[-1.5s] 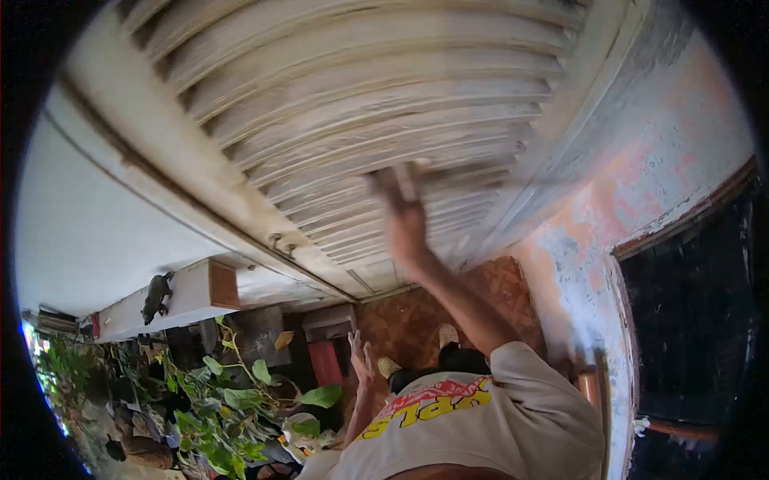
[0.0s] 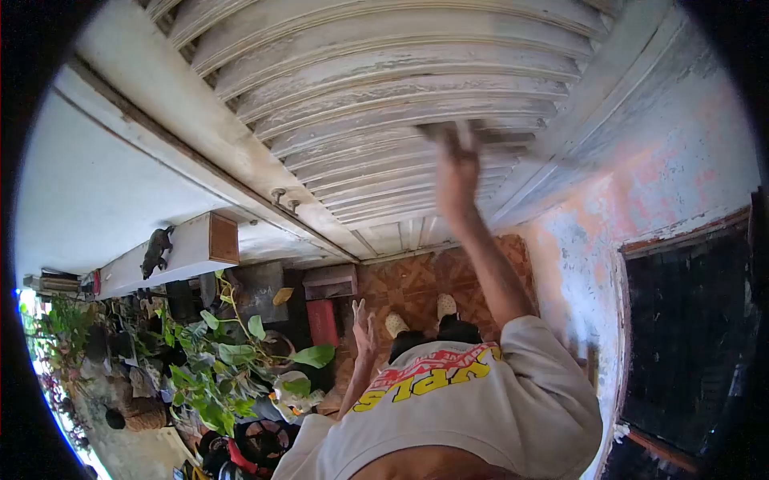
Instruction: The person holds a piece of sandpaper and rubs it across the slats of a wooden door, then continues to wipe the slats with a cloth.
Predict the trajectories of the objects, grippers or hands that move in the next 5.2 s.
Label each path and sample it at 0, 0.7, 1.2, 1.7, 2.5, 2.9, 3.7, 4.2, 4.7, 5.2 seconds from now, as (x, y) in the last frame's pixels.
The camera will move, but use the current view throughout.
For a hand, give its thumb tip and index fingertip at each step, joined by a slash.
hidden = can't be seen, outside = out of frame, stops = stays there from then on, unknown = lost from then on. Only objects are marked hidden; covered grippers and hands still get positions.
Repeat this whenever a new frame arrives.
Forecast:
folded piece of sandpaper: (451, 132) (359, 149) (355, 144) (320, 155) (463, 133) (491, 136) (479, 133) (507, 130) (402, 240) (485, 147)
left hand: (369, 314)/(361, 300) (346, 314)/(338, 298) (339, 319)/(331, 304) (349, 320)/(344, 303) (344, 317)/(336, 301) (351, 322)/(342, 305) (358, 310)/(351, 293) (357, 311)/(350, 293) (367, 308)/(359, 292) (341, 325)/(335, 313)
right hand: (440, 149)/(445, 122) (355, 163)/(342, 141) (353, 166)/(337, 143) (324, 179)/(304, 157) (440, 137)/(440, 116) (464, 146)/(465, 120) (460, 142)/(463, 118) (490, 143)/(486, 117) (407, 252)/(404, 246) (471, 173)/(475, 147)

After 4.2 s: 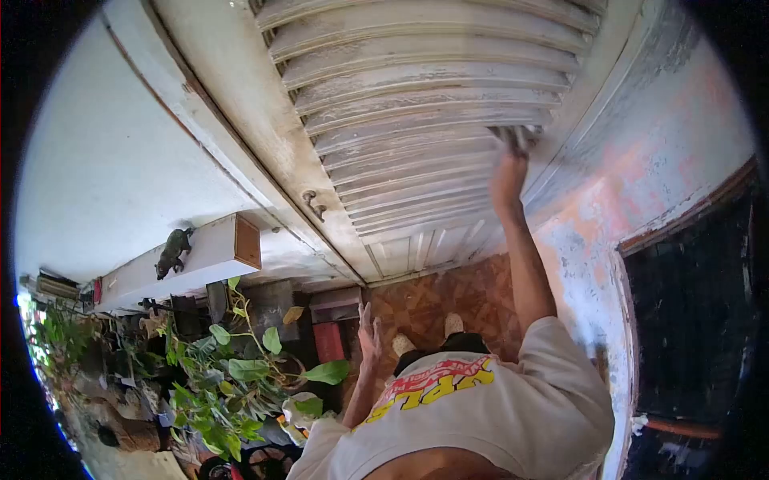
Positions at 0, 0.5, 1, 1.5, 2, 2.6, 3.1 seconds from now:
folded piece of sandpaper: (514, 136) (424, 242) (495, 153) (447, 158) (395, 168) (470, 155) (486, 154)
left hand: (379, 317)/(370, 301) (388, 314)/(378, 300) (362, 333)/(354, 323) (312, 247)/(303, 229) (308, 183)/(276, 162) (301, 174)/(265, 162) (305, 172)/(267, 158)
right hand: (501, 148)/(497, 126) (429, 253)/(425, 248) (484, 177)/(487, 153) (434, 176)/(432, 154) (390, 177)/(388, 157) (459, 171)/(452, 149) (473, 167)/(473, 142)

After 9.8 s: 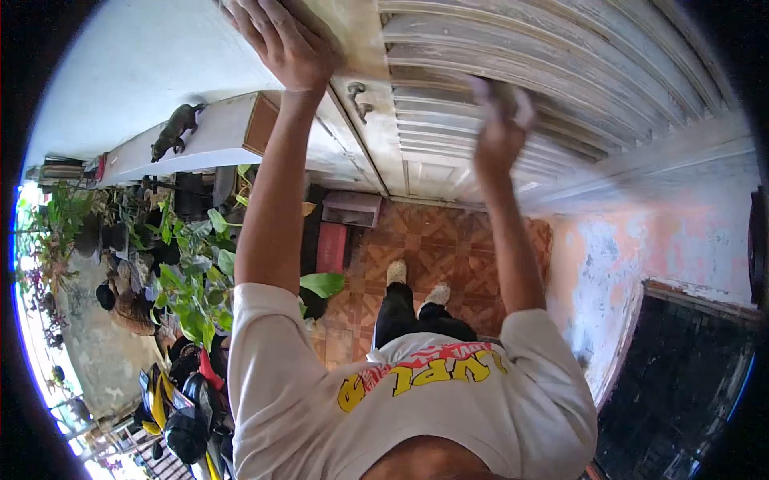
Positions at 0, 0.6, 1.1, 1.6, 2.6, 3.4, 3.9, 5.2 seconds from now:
folded piece of sandpaper: (501, 96) (435, 84) (505, 96) (480, 93) (542, 113) (544, 109) (521, 101) (585, 124)
left hand: (290, 9)/outside (288, 13)/outside (304, 15)/outside (314, 10)/outside (295, 10)/outside (293, 10)/outside (318, 11)/outside (320, 13)/outside
right hand: (480, 98)/(480, 79) (420, 102)/(417, 76) (485, 100)/(491, 77) (470, 100)/(466, 74) (517, 111)/(516, 87) (524, 114)/(525, 88) (497, 106)/(498, 81) (569, 137)/(588, 120)

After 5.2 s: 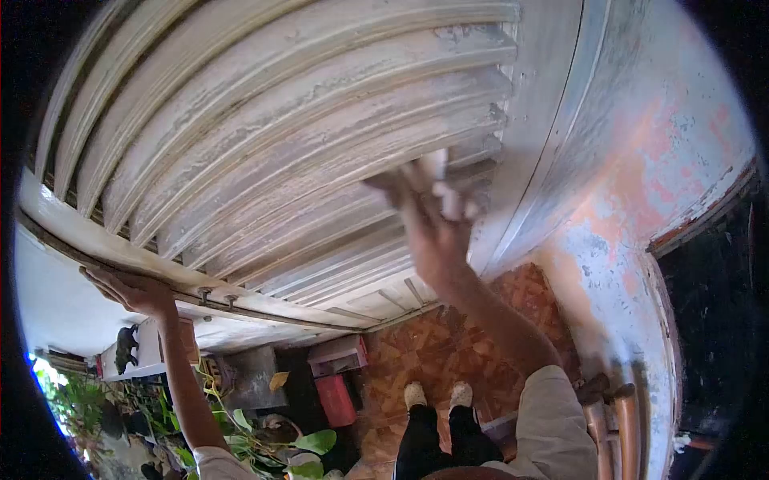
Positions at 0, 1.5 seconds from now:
folded piece of sandpaper: (415, 178) (278, 243)
right hand: (412, 206)/(407, 172) (287, 258)/(275, 229)

